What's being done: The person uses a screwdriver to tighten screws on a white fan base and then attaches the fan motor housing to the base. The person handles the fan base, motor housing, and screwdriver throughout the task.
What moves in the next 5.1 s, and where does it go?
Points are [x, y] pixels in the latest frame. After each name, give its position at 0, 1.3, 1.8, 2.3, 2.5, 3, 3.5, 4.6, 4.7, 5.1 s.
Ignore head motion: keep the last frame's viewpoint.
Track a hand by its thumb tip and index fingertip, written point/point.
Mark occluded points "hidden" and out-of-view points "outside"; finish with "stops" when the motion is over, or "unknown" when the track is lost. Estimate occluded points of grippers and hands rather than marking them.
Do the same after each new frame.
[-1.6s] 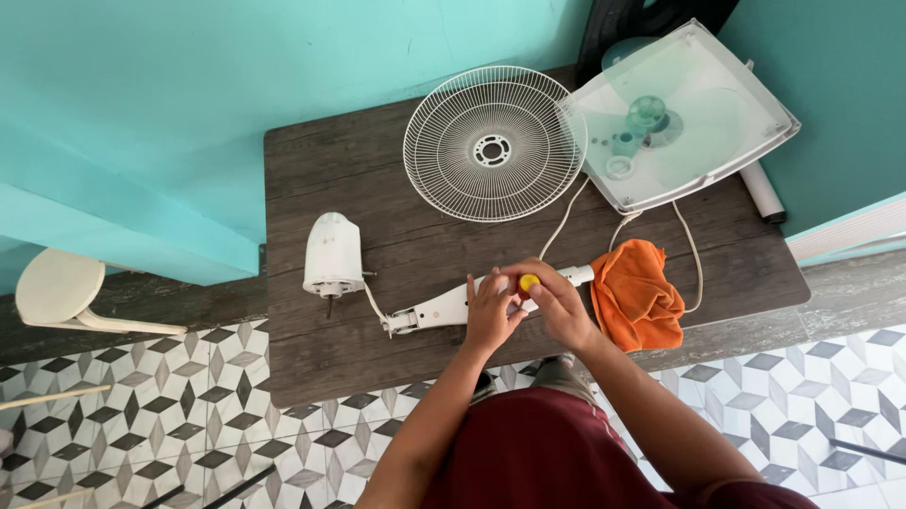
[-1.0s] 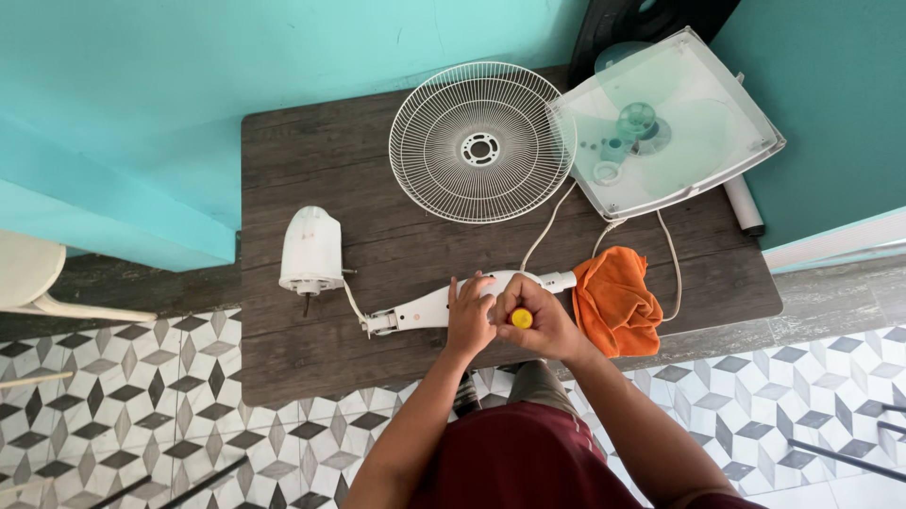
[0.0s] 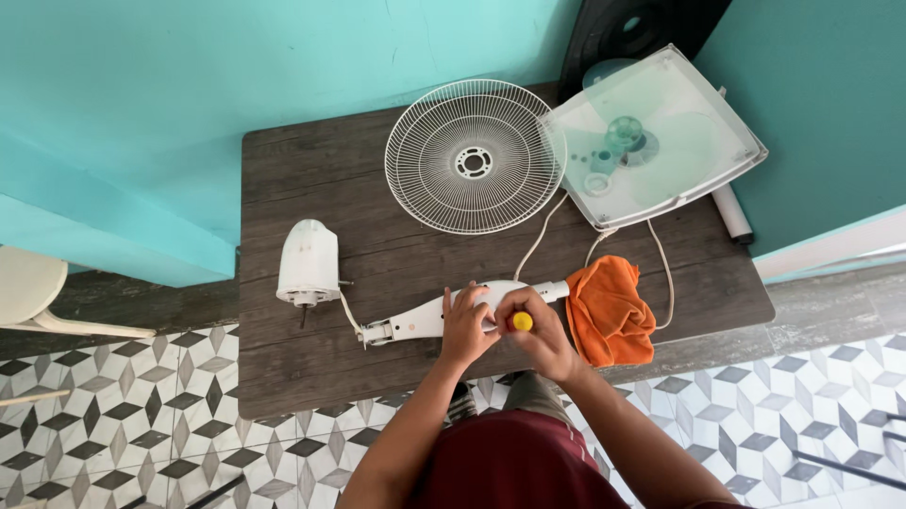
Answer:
red and yellow screwdriver: [518, 321] [511, 335] [520, 325] [515, 334] [508, 344] [508, 336] [514, 327] [508, 320] [511, 316] [504, 319]
right hand: [516, 332]/[504, 309] [504, 358]/[498, 329] [525, 340]/[502, 323] [510, 352]/[498, 332] [497, 363]/[492, 338] [507, 353]/[494, 328] [501, 345]/[518, 318] [492, 333]/[508, 312] [499, 328]/[506, 307] [503, 332]/[490, 311]

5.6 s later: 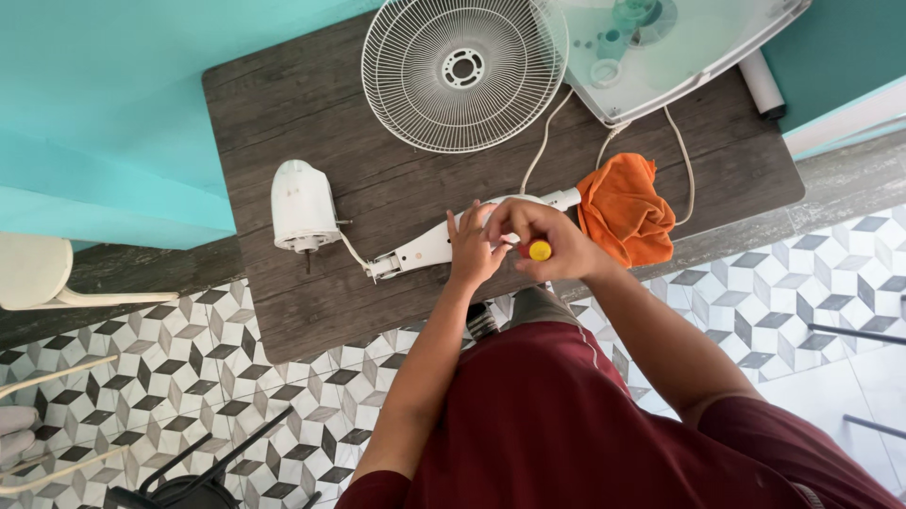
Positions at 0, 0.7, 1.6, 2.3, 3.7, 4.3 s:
red and yellow screwdriver: [531, 249] [538, 221] [525, 251] [535, 233] [520, 226] [503, 236]
left hand: [509, 243]/[504, 233] [503, 251]/[495, 217] [507, 246]/[499, 228] [504, 252]/[496, 213] [498, 259]/[491, 219] [499, 259]/[489, 215]
right hand: [517, 266]/[531, 242] [522, 204]/[524, 211] [514, 288]/[531, 269] [527, 244]/[501, 249] [528, 209]/[507, 220] [505, 249]/[485, 229]

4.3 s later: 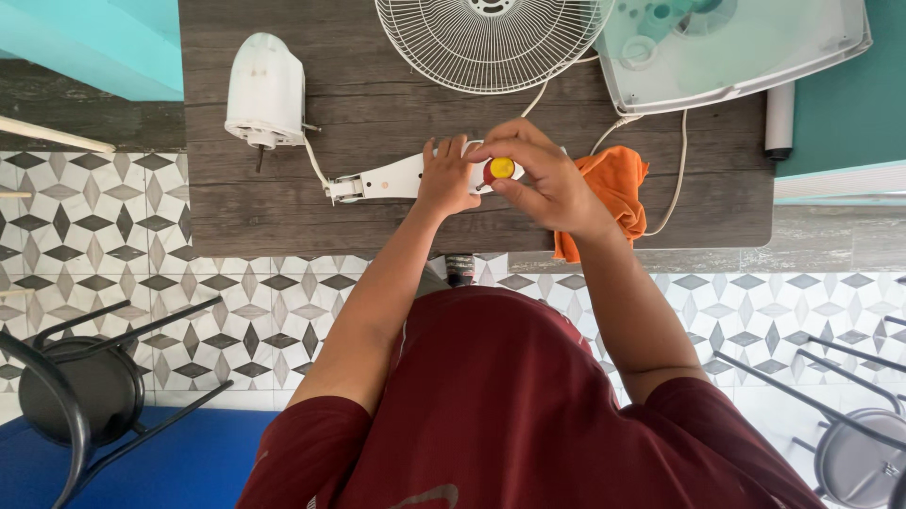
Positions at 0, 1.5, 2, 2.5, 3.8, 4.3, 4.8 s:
red and yellow screwdriver: [495, 173] [498, 168] [509, 183] [515, 164] [508, 157] [493, 174] [502, 192]
right hand: [493, 188]/[478, 159] [502, 172]/[480, 149] [525, 201]/[496, 215] [528, 159]/[510, 174] [502, 140]/[491, 160] [501, 172]/[498, 191] [500, 185]/[494, 197]

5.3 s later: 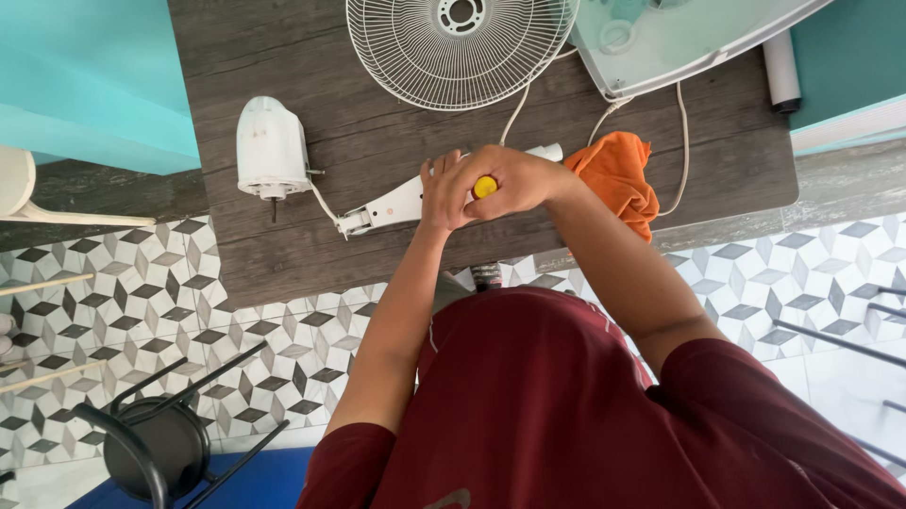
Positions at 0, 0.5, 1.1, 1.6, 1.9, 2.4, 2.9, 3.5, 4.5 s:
red and yellow screwdriver: [483, 189] [504, 184] [492, 177] [499, 174] [500, 191] [477, 210] [478, 210] [501, 199] [504, 169]
right hand: [468, 223]/[453, 225] [473, 172]/[481, 178] [485, 195]/[472, 206] [498, 170]/[475, 164] [490, 204]/[467, 217] [455, 208]/[439, 200] [469, 226]/[451, 238] [494, 212]/[469, 201] [505, 139]/[484, 128]

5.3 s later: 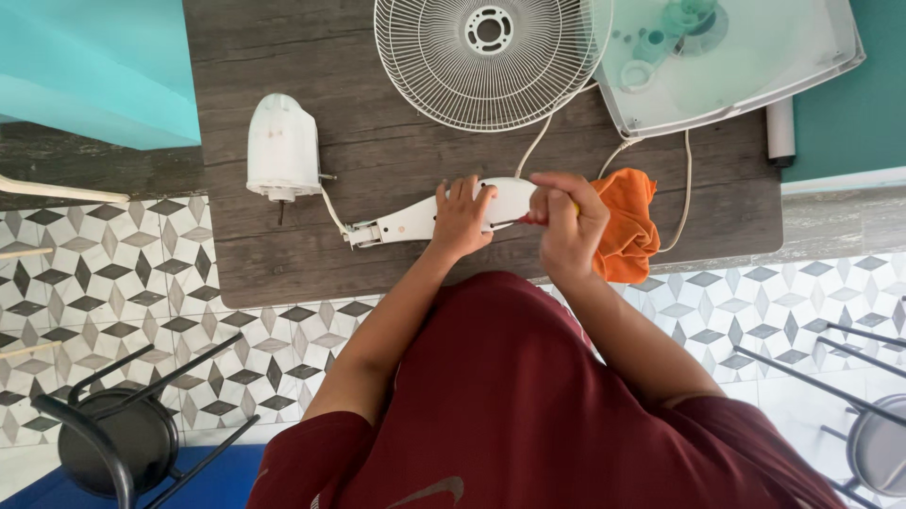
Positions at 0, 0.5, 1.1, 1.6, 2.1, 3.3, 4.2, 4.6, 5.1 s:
red and yellow screwdriver: [535, 216] [539, 220] [546, 227] [555, 216] [624, 201] [709, 245] [640, 309] [611, 308] [604, 297]
small metal screw: hidden hidden hidden hidden [443, 194] [509, 211] [523, 220] [518, 212] [523, 208]
left hand: [490, 229]/[493, 191] [430, 126]/[416, 109] [428, 120]/[425, 119] [406, 136]/[399, 139] [437, 185]/[433, 181] [503, 214]/[500, 202] [522, 227]/[518, 216] [514, 221]/[515, 209] [514, 220]/[520, 205]
right hand: [552, 192]/[534, 183] [533, 238]/[534, 201] [529, 235]/[559, 222] [554, 232]/[562, 201] [640, 208]/[664, 178] [733, 258]/[761, 231] [663, 357]/[667, 355] [628, 353]/[624, 352] [617, 344]/[612, 345]

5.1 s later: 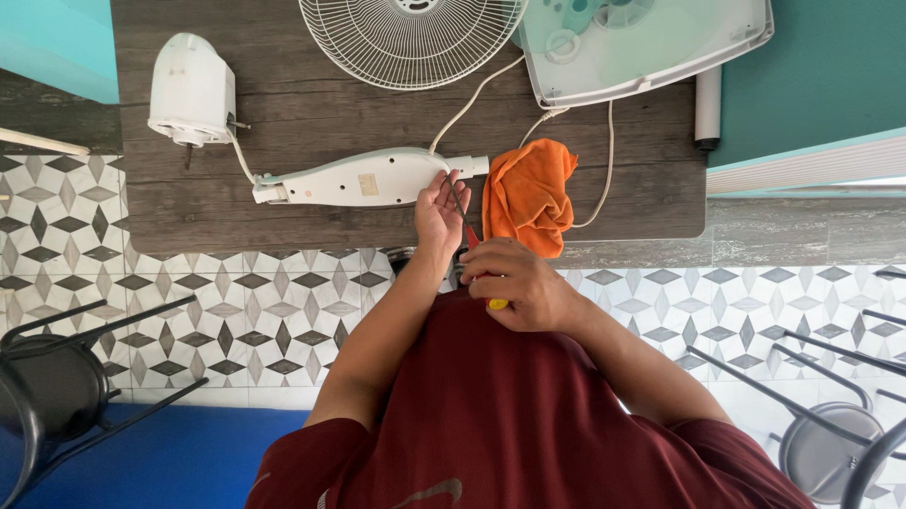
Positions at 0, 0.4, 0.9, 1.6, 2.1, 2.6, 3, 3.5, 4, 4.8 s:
red and yellow screwdriver: [476, 247] [477, 244] [476, 239] [486, 199] [462, 136] [456, 127] [431, 117] [435, 137] [423, 119] [430, 129]
left hand: [437, 186]/[446, 172] [434, 188]/[445, 176] [435, 186]/[445, 173] [438, 200]/[417, 140] [434, 191]/[425, 138] [421, 185]/[424, 132] [435, 187]/[426, 137] [446, 176]/[436, 151] [442, 174]/[435, 149] [438, 164]/[431, 154]
right hand: [489, 297]/[478, 295] [494, 293]/[482, 289] [487, 282]/[477, 277] [493, 216]/[478, 203] [469, 144]/[453, 125] [431, 122]/[438, 109] [458, 112]/[427, 82] [420, 137]/[446, 123] [436, 116]/[411, 88] [431, 133]/[431, 95]

